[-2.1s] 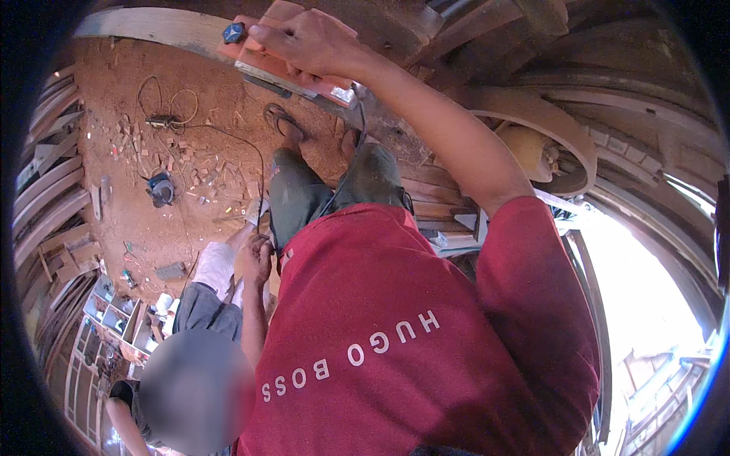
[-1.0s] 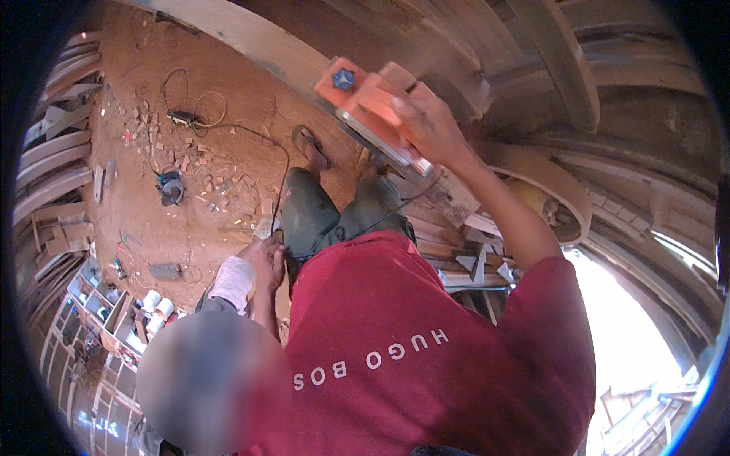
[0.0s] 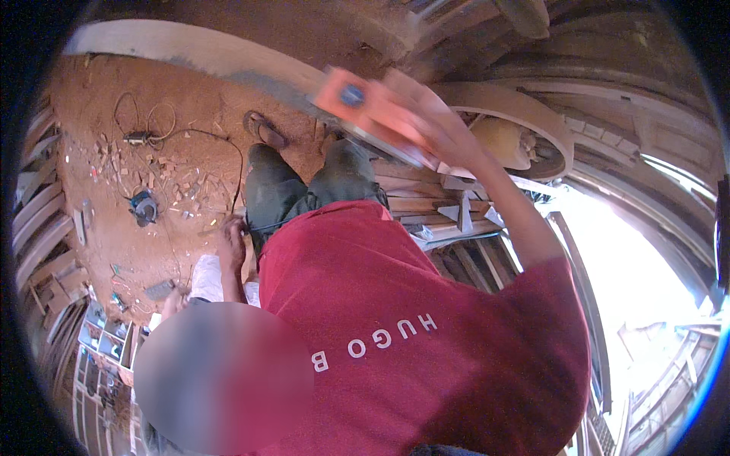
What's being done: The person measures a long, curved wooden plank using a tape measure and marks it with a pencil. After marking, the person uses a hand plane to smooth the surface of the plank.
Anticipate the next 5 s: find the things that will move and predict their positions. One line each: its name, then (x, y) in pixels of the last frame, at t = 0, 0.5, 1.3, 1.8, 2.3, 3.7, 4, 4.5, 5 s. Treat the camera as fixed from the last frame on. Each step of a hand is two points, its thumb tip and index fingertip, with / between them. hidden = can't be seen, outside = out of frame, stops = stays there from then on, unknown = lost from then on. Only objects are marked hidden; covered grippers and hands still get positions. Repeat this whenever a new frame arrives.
orange electric planer: (380, 117) (396, 125) (118, 28) hidden (119, 38) hidden hidden (140, 56) (112, 52)
black power cord: (237, 188) (236, 165) (237, 163) (138, 116) (153, 175) (156, 116) (113, 100) (166, 167) (212, 162)
left hand: (237, 222)/(245, 226) (240, 204)/(246, 210) (180, 195)/(192, 198) (124, 185)/(138, 181) (151, 222)/(162, 220) (121, 173)/(134, 171) (103, 168)/(115, 165) (181, 206)/(190, 211) (183, 197)/(194, 201)
right hand: (411, 122)/(396, 98) (435, 136)/(440, 152) (111, 16)/(135, 28) unknown

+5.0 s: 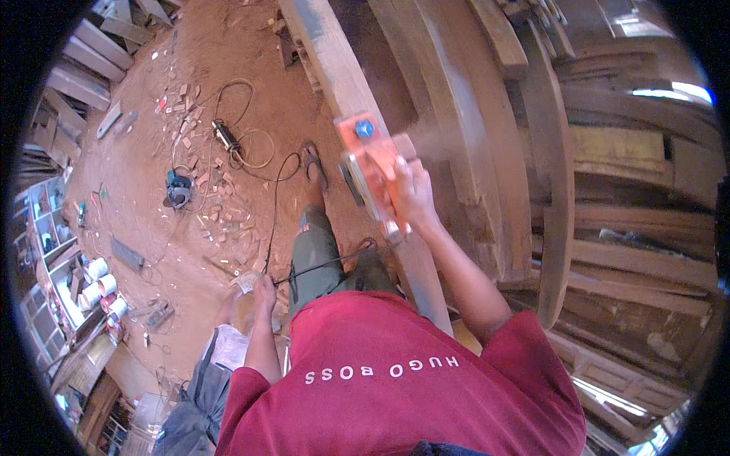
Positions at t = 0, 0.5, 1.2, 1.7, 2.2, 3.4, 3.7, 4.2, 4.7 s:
orange electric planer: (373, 173) (306, 11) (361, 119) (442, 332) (403, 240) outside (313, 8) (439, 283) (386, 143)
black power cord: (308, 270) (296, 160) (310, 233) (336, 308) (318, 284) (288, 102) (296, 151) (323, 289) (309, 268)
left hand: (267, 277)/(270, 283) (251, 225)/(262, 232) (249, 268)/(254, 274) (307, 291)/(302, 295) (274, 291)/(276, 297) (256, 177)/(269, 179) (249, 215)/(259, 219) (281, 276)/(284, 281) (262, 260)/(268, 268)
right hand: (398, 161)/(389, 186) outside (370, 84)/(362, 101) (461, 347)/(448, 351) (431, 231)/(419, 247) outside outside (457, 294)/(449, 298) (416, 134)/(403, 156)

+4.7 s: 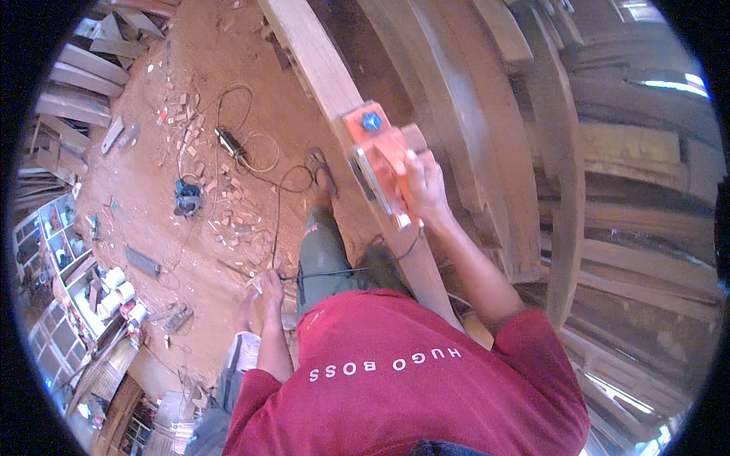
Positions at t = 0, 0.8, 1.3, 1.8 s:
orange electric planer: (382, 163) outside (418, 247) (384, 169)
black power cord: (319, 275) (271, 122) (298, 267) (296, 250)
left hand: (273, 271)/(279, 276) (228, 196)/(240, 199) (261, 260)/(264, 265) (240, 246)/(247, 252)
right hand: (412, 154)/(401, 173) outside (441, 259)/(436, 242) (414, 183)/(401, 181)

